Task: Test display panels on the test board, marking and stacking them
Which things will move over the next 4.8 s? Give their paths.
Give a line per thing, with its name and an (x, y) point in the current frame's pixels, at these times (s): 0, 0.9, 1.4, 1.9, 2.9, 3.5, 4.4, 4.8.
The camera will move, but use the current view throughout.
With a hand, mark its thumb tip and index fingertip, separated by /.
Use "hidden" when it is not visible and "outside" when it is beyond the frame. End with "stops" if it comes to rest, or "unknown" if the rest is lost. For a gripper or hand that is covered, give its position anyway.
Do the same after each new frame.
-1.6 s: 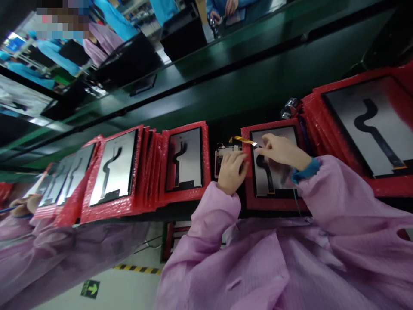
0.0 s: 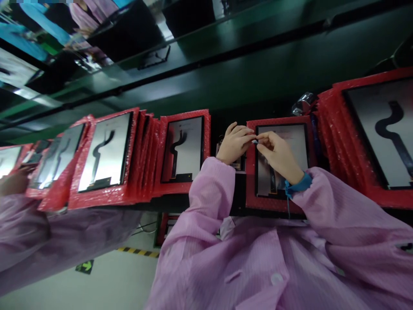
display panel with black flex cable: (283, 161) (283, 161) (283, 161) (283, 161) (288, 156) (187, 144) (184, 152) (185, 151)
red bubble-wrap sleeve: (283, 165) (283, 165) (283, 165) (283, 165) (284, 157) (188, 148) (185, 155) (187, 154)
left hand: (251, 138)/(256, 136) (254, 140)/(258, 137) (254, 140)/(259, 137) (245, 131)/(236, 115) (274, 187)/(244, 160) (176, 159)/(171, 159) (207, 189)/(200, 179) (223, 193)/(219, 182)
right hand: (258, 145)/(256, 139) (258, 143)/(262, 148) (258, 141)/(262, 147) (275, 122)/(269, 135) (320, 100)/(309, 105) (301, 113)/(294, 106) (298, 118)/(303, 92) (297, 116)/(301, 93)

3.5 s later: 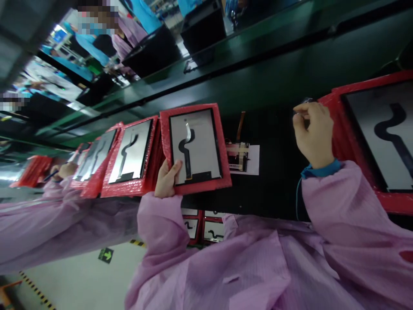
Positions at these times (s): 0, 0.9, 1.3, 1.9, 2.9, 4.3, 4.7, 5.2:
display panel with black flex cable: (392, 134) (392, 134) (392, 134) (392, 134) (279, 170) (283, 160) stops
red bubble-wrap sleeve: (389, 139) (389, 139) (389, 139) (389, 139) (280, 176) (283, 165) stops
blue marker pen: (317, 137) (317, 137) (317, 137) (317, 137) (317, 137) (381, 218) (316, 198) (346, 209)
left hand: (185, 158)/(181, 159) (211, 187)/(205, 177) (224, 190)/(221, 179) (322, 196)/(328, 186) (263, 187)/(263, 178) (252, 192)/(252, 204) (257, 189)/(261, 188) (258, 189)/(261, 188)
right hand: (297, 117)/(292, 111) (299, 122)/(304, 97) (297, 120)/(301, 98) (376, 195)/(386, 180) (338, 186)/(336, 173) (350, 200)/(334, 202) (290, 184)/(296, 197) (308, 189)/(310, 198)

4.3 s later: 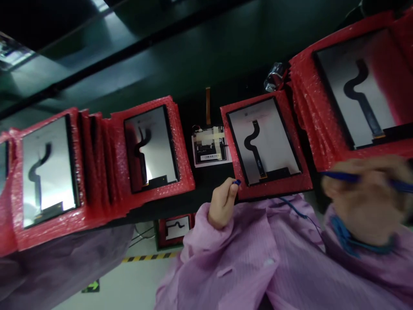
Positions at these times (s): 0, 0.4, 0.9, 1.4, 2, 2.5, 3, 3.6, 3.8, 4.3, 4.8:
blue marker pen: (368, 182) (300, 171) (330, 177) outside (373, 159) (316, 184) (304, 187) (283, 106) (283, 108) (284, 113) (284, 113)
blue pen cap: (237, 183) (242, 175) (242, 175) (241, 176) (240, 184) (273, 202) hidden hidden hidden hidden hidden
orange test ribbon cable: (208, 106) (208, 106) (208, 106) (208, 106) (208, 106) (208, 106) (208, 106) (208, 106) (208, 106) (202, 105) (194, 104)
left hand: (237, 183)/(240, 194) (242, 177)/(245, 173) (242, 177)/(244, 173) (242, 177)/(242, 174) (241, 186)/(244, 179) (276, 205)/(284, 199) (271, 203)/(266, 172) (255, 177)/(249, 156) (254, 173)/(247, 154) (211, 117)/(205, 101) (204, 100)/(207, 103)
right hand: (338, 169)/(320, 174) (274, 163)/(281, 175) (294, 166)/(296, 174) outside unknown

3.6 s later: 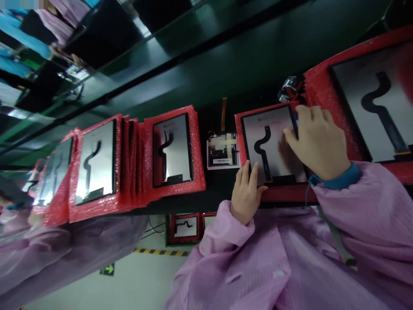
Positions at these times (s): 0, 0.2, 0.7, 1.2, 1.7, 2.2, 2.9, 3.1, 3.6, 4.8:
orange test ribbon cable: (223, 115) (223, 115) (218, 114) (212, 113) (221, 113) hidden hidden hidden hidden hidden
left hand: (264, 183)/(259, 163) (263, 180)/(257, 160) (226, 124)/(222, 110) (220, 110)/(224, 111) (227, 118)/(229, 110) unknown
right hand: (282, 125)/(293, 109) (264, 126)/(267, 114) (260, 145)/(259, 124) (254, 143)/(254, 114) (259, 123)/(249, 138) (254, 132)/(255, 148) (250, 142)/(251, 148) (250, 142)/(251, 148) stops

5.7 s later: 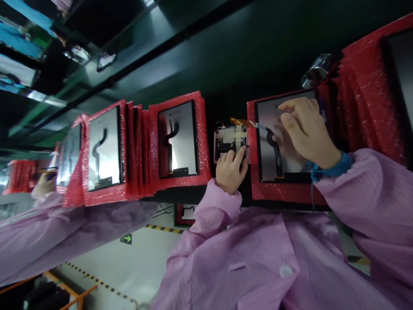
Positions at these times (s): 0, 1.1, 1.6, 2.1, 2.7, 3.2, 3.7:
display panel with black flex cable: (288, 136) (296, 137) (292, 141) (291, 141) (291, 141) (291, 141) (297, 141)
blue marker pen: (323, 115) (316, 135) (288, 152) (290, 153) (322, 136) (335, 130) (351, 132)
left hand: (245, 158)/(244, 146) (267, 175)/(263, 160) (262, 167)/(262, 156) (254, 143)/(258, 140) (263, 152)/(261, 140) (265, 156)/(264, 145) (264, 158)/(262, 147)
right hand: (284, 114)/(277, 111) (332, 174)/(339, 148) (320, 157)/(338, 138) (313, 158)/(323, 139) (324, 151)/(328, 154) (333, 148)/(338, 139) (332, 165)/(351, 142)

